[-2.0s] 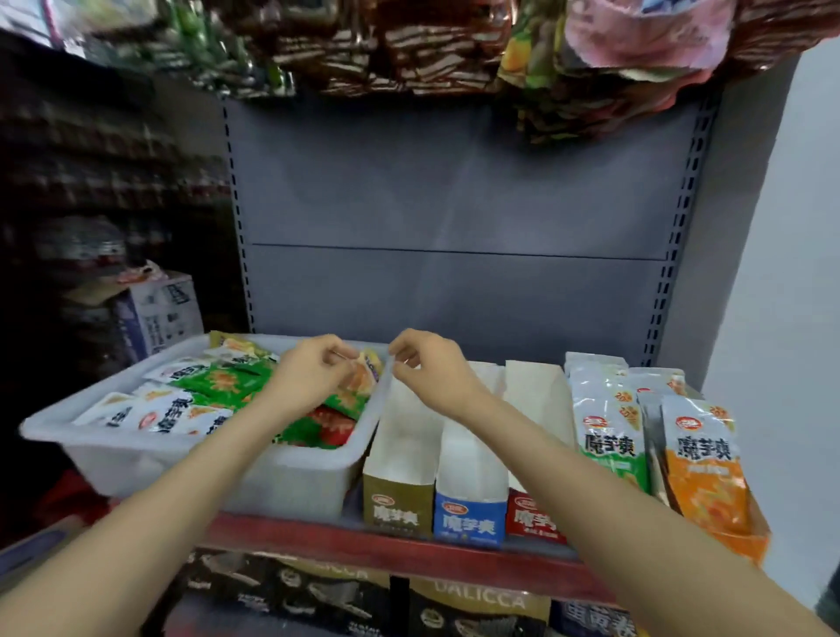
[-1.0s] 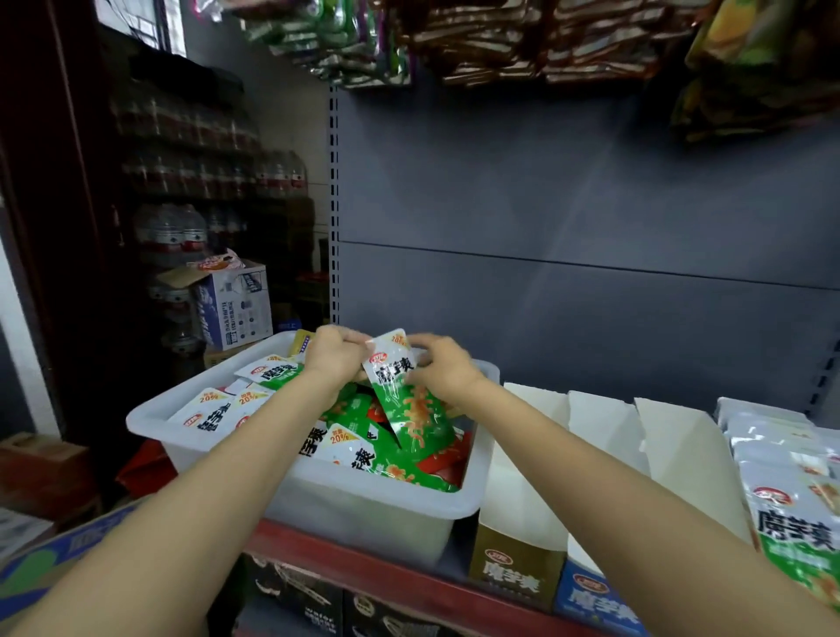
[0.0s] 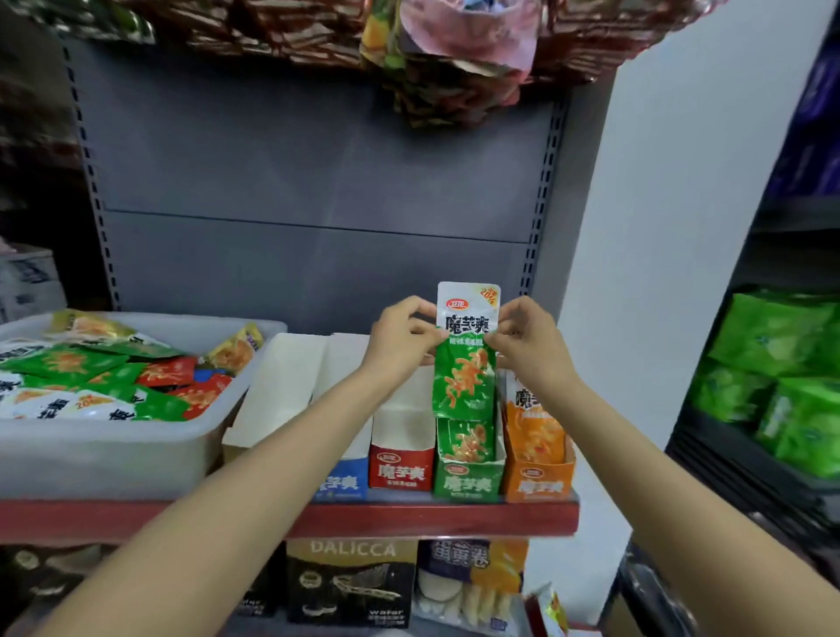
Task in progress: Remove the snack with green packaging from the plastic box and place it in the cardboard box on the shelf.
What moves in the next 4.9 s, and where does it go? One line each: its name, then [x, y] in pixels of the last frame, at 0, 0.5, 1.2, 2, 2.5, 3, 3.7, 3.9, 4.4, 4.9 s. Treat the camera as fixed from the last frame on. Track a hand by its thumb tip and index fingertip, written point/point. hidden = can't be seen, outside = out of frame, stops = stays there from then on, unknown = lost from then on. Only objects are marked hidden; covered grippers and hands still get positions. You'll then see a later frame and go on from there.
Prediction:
green and white snack packet: [466, 351] [471, 393] [469, 403] [469, 403] [469, 403] [469, 403] hidden hidden hidden hidden
green and white snack packet: [135, 345] [135, 345] [135, 345] [116, 351] [131, 342] [245, 295] [473, 369] [469, 411] stops
left hand: [443, 332]/[440, 321] [449, 360]/[445, 344] [295, 330]/[299, 325] [123, 366]/[94, 331] [120, 296]/[116, 314] [224, 298]/[239, 280] [459, 356]/[459, 338] [456, 370]/[457, 314] [412, 350]/[416, 337] [139, 333]/[138, 333]
right hand: [485, 336]/[494, 321] [487, 363]/[482, 326] [338, 339]/[331, 331] [135, 364]/[150, 359] [152, 330]/[154, 338] [254, 316]/[255, 283] [474, 382]/[495, 283] [483, 388]/[474, 338] [441, 348]/[431, 324] [185, 343]/[182, 319]

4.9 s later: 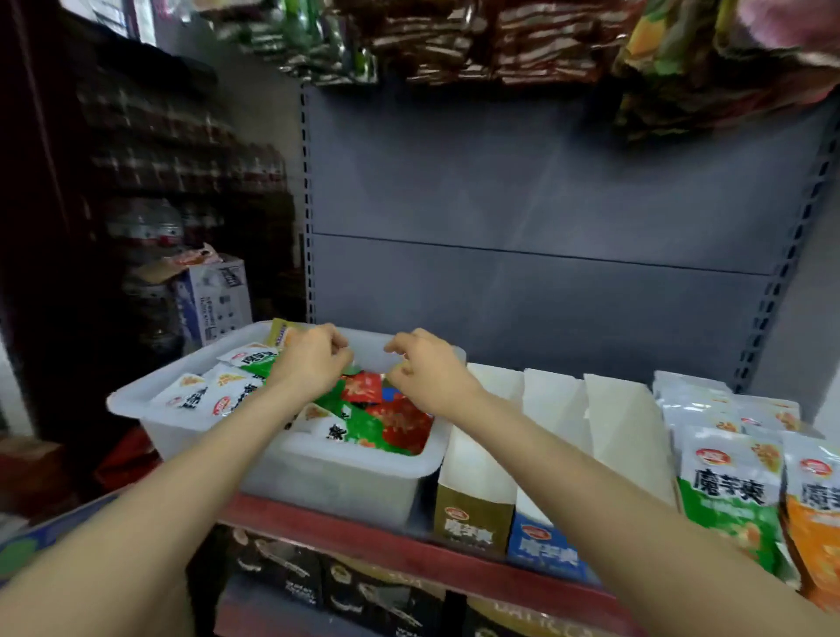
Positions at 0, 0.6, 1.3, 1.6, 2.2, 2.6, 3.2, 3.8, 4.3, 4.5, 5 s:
green and white snack packet: [260, 361] [327, 375] [434, 346] [539, 347] [745, 429] [727, 469] [725, 505] [725, 505] hidden hidden hidden
green and white snack packet: hidden hidden [302, 383] [302, 383] [302, 383] [302, 383] [302, 383] [302, 383] [308, 376] [310, 378] [318, 346]
left hand: [348, 351]/[345, 350] [319, 379]/[298, 378] [449, 390]/[450, 323] [552, 390]/[557, 339] [736, 459]/[708, 342] [707, 473]/[696, 370] [650, 415]/[651, 399] [335, 383]/[315, 350] [333, 395]/[303, 350] [334, 392]/[307, 351] [313, 335]/[297, 347]
right hand: [392, 367]/[386, 341] [321, 399]/[335, 377] [450, 343]/[433, 337] [558, 357]/[541, 334] [758, 450]/[784, 351] [739, 489]/[760, 370] [690, 426]/[673, 399] [354, 382]/[363, 352] [343, 381]/[353, 372] [348, 381]/[353, 370] [358, 348]/[362, 354]

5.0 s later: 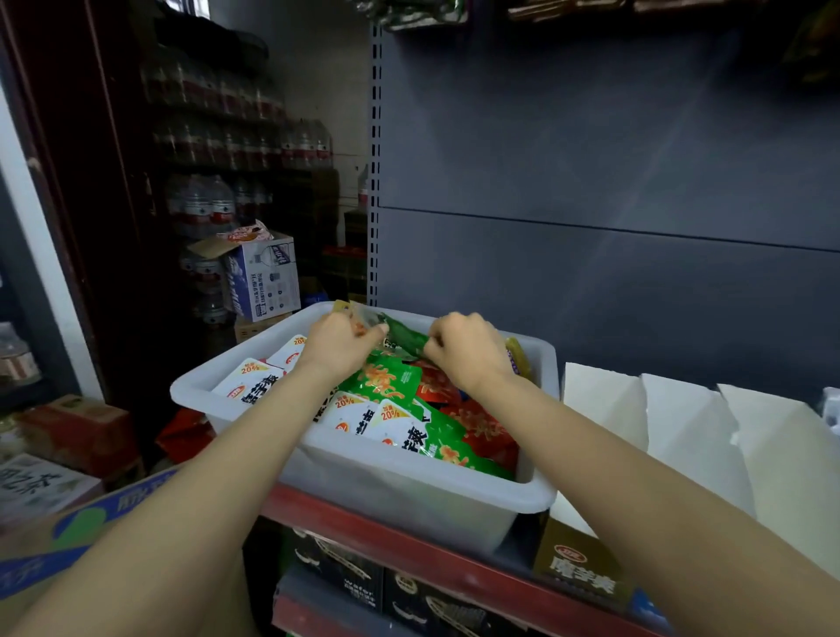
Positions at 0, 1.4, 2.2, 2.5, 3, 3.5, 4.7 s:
green and white snack packet: [398, 336] outside outside outside stops
green and white snack packet: [375, 381] [375, 381] [375, 381] [375, 381] [373, 374] [370, 369] [426, 330]
left hand: [386, 322]/[367, 334] outside outside outside [453, 365]/[453, 348] [374, 373]/[340, 343] [404, 323]/[393, 302]
right hand: [437, 338]/[439, 345] outside outside outside [527, 390]/[515, 382] [394, 349]/[399, 326] [428, 346]/[425, 310]

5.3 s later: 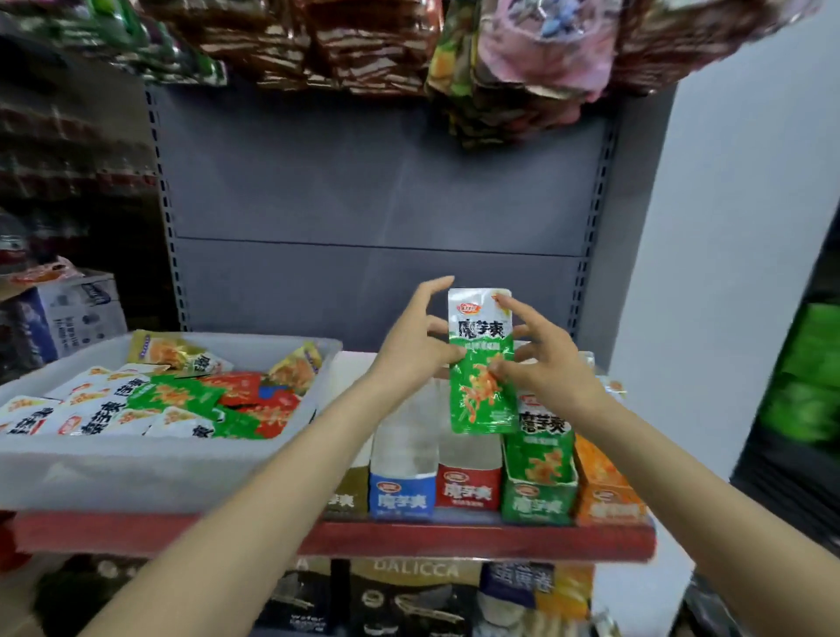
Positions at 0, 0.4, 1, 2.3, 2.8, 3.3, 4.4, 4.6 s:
green and white snack packet: [482, 360] [553, 399] [543, 435] stops
green and white snack packet: [203, 424] [203, 424] [203, 424] hidden [229, 384] [310, 332] [564, 316] [576, 302]
left hand: [463, 351]/[457, 282] [534, 389]/[542, 320] [533, 434]/[529, 369] [174, 417]/[145, 380] [166, 404]/[143, 379] [296, 334]/[292, 318] [533, 421]/[520, 375] [533, 420]/[522, 376]
right hand: [485, 364]/[492, 293] [549, 411]/[562, 318] [547, 457]/[544, 377] [189, 436]/[187, 391] [212, 358]/[224, 347] [322, 306]/[335, 292] [568, 304]/[588, 277] [584, 291]/[609, 269]

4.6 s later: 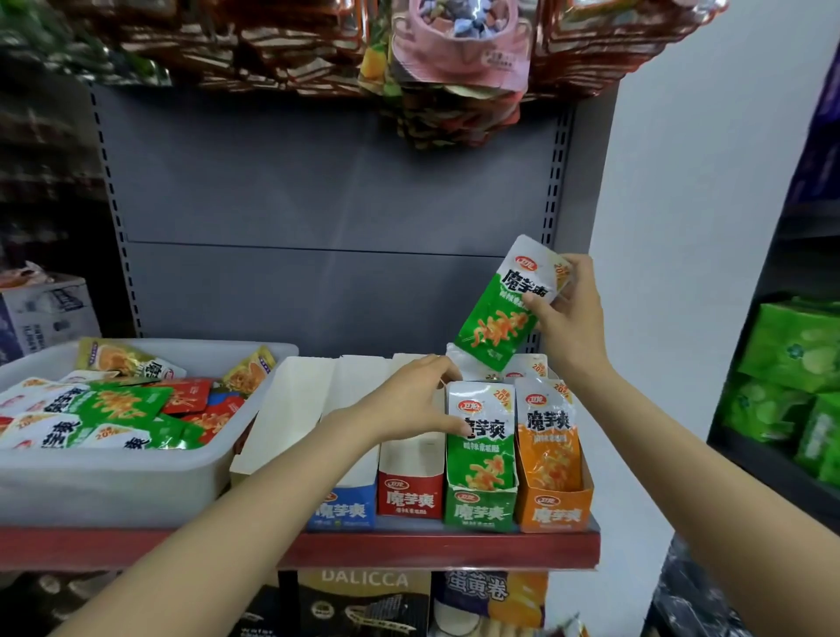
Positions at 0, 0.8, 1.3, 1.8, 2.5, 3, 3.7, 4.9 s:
green and white snack packet: [513, 303] [475, 362] [465, 367] hidden hidden hidden hidden hidden
green and white snack packet: [142, 435] [142, 435] [142, 435] [142, 435] [159, 432] [173, 392] [350, 313] [478, 352]
left hand: [472, 424]/[466, 379] [473, 411]/[465, 369] [441, 401]/[432, 357] [132, 390]/[133, 375] [105, 422]/[100, 389] [94, 394]/[108, 375] [335, 336]/[326, 302] [477, 407]/[467, 354]
right hand: [523, 292]/[546, 270] [498, 330]/[483, 325] [461, 326]/[441, 326] [195, 383]/[195, 362] [134, 437]/[153, 409] [184, 360]/[181, 351] [356, 301]/[361, 280] [494, 331]/[483, 317]

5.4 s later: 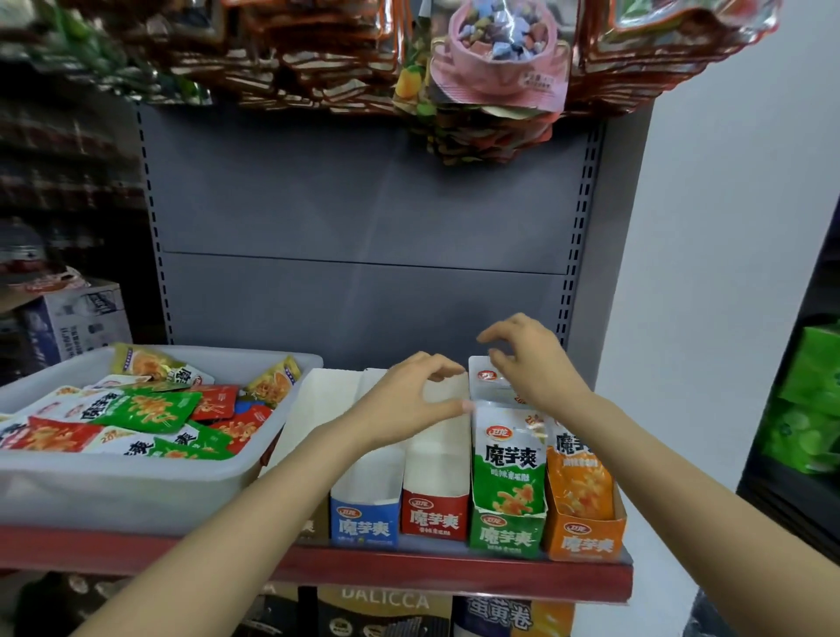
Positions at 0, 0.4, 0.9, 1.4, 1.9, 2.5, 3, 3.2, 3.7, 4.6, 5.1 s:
green and white snack packet: [142, 408] [142, 408] [142, 408] [140, 399] [164, 360] [476, 335] [518, 325] [515, 350] [505, 373] [499, 380] hidden
left hand: [471, 399]/[467, 365] [241, 374]/[249, 366] [131, 422]/[109, 393] [140, 413]/[112, 368] [167, 354]/[133, 319] [441, 348]/[434, 313] [467, 370]/[470, 349] [474, 371]/[471, 353] [478, 367]/[488, 358] [261, 359]/[273, 351] [133, 405]/[103, 395]
right hand: [493, 344]/[477, 333] [286, 372]/[278, 369] [142, 414]/[163, 373] [161, 407]/[177, 390] [187, 381]/[203, 362] [482, 337]/[508, 268] [523, 331]/[548, 280] [519, 351]/[534, 313] [517, 356]/[515, 349] [305, 356]/[297, 358] [142, 399]/[140, 365]

